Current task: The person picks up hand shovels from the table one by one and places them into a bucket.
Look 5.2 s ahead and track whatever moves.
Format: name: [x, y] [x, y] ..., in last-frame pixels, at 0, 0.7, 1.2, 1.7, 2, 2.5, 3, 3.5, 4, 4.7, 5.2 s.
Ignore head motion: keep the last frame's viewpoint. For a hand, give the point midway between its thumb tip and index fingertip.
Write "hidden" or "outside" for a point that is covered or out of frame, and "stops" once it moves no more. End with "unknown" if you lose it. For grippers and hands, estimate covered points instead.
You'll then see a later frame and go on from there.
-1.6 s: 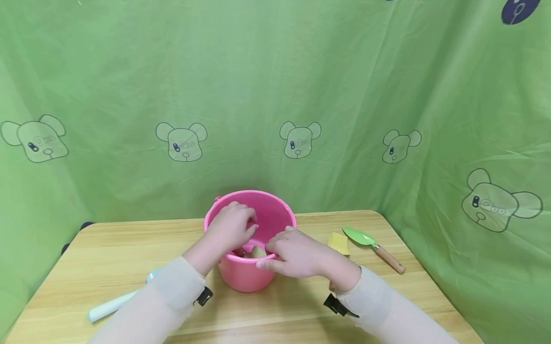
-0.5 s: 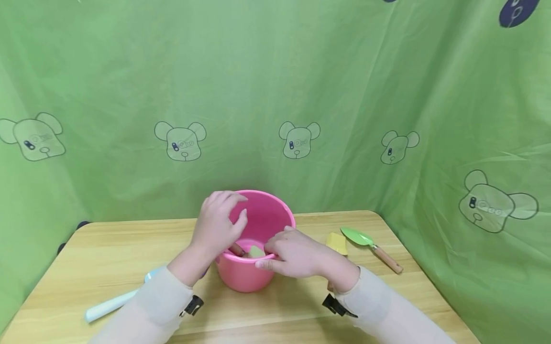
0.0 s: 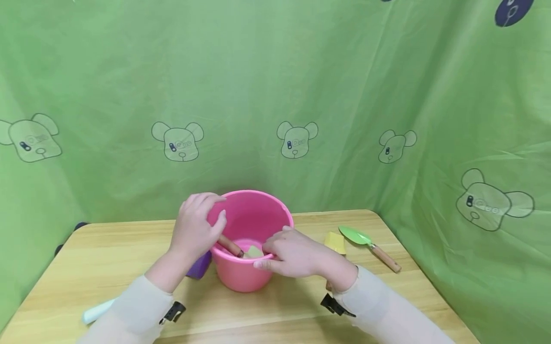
light blue hand shovel: [108, 307] [108, 307] [108, 307] [108, 307] [108, 307] [108, 307] [108, 307] [108, 307] [108, 307] [108, 307] [143, 293]
left hand: [239, 205] [220, 209] [205, 212] [187, 221] [181, 227] [169, 238] [159, 252] [156, 261] [153, 273] [151, 295] [148, 298]

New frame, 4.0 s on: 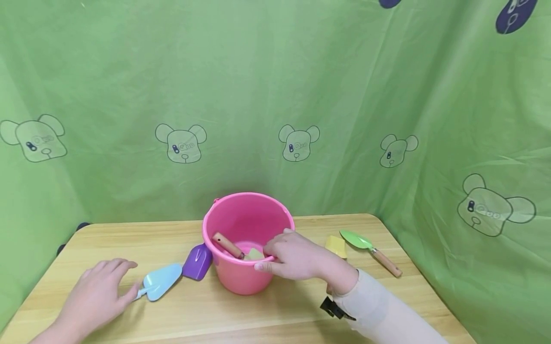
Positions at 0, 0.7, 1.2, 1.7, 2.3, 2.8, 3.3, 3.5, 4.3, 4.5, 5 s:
light blue hand shovel: [145, 290] [145, 290] [146, 291] [149, 291] [149, 289] [145, 290] [138, 283] [138, 279] [141, 254] [141, 251] [143, 237]
left hand: [154, 273] [152, 295] [149, 299] [147, 299] [145, 296] [139, 294] [131, 288] [131, 284] [135, 261] [135, 257] [137, 243]

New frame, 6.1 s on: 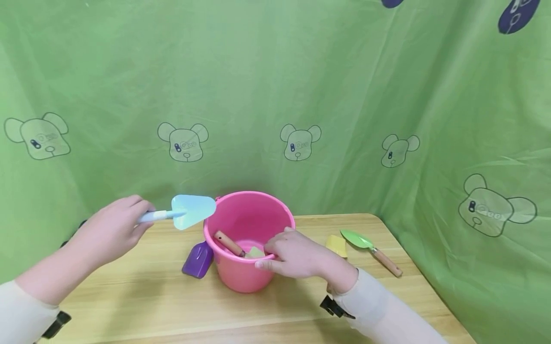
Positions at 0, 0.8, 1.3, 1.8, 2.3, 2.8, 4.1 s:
light blue hand shovel: [171, 214] [202, 213] [216, 212] [226, 215] [239, 218] [246, 222] [253, 227]
left hand: [170, 219] [198, 215] [215, 215] [227, 216] [238, 217] [247, 220] [255, 226]

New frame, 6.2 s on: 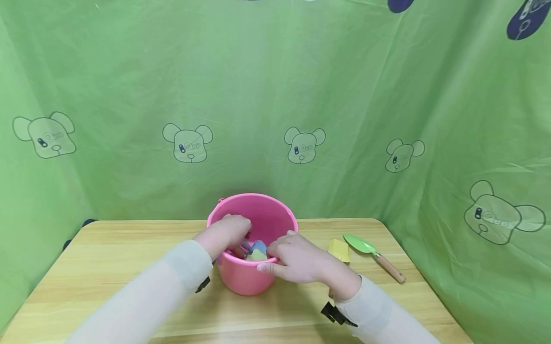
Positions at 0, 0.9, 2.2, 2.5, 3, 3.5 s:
left hand: [261, 245] [261, 246] [270, 214] [266, 203] [239, 183] [223, 188]

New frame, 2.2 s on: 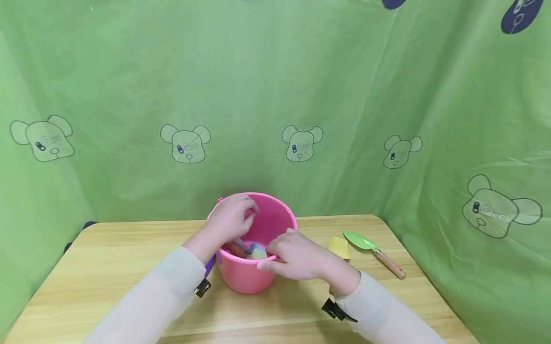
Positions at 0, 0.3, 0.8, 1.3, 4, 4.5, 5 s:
left hand: [269, 213] [265, 201] [237, 182] [222, 188] unknown

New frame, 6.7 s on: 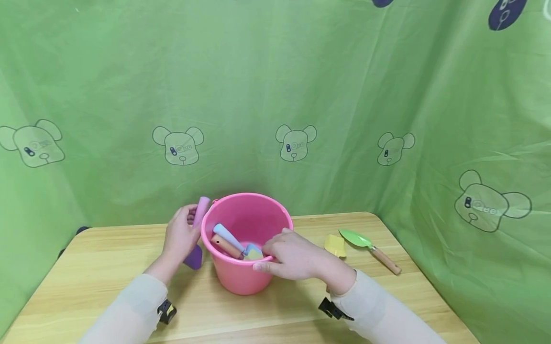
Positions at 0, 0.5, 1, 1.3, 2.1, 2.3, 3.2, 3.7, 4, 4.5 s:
purple hand shovel with lilac handle: [195, 247] [194, 242] [193, 235] [192, 228] [189, 212] [189, 207] [195, 189] [212, 196] [222, 207] [231, 220]
left hand: [217, 211] [212, 211] [210, 210] [208, 204] [207, 186] [205, 182] [211, 161] [231, 169] [241, 177] [250, 192]

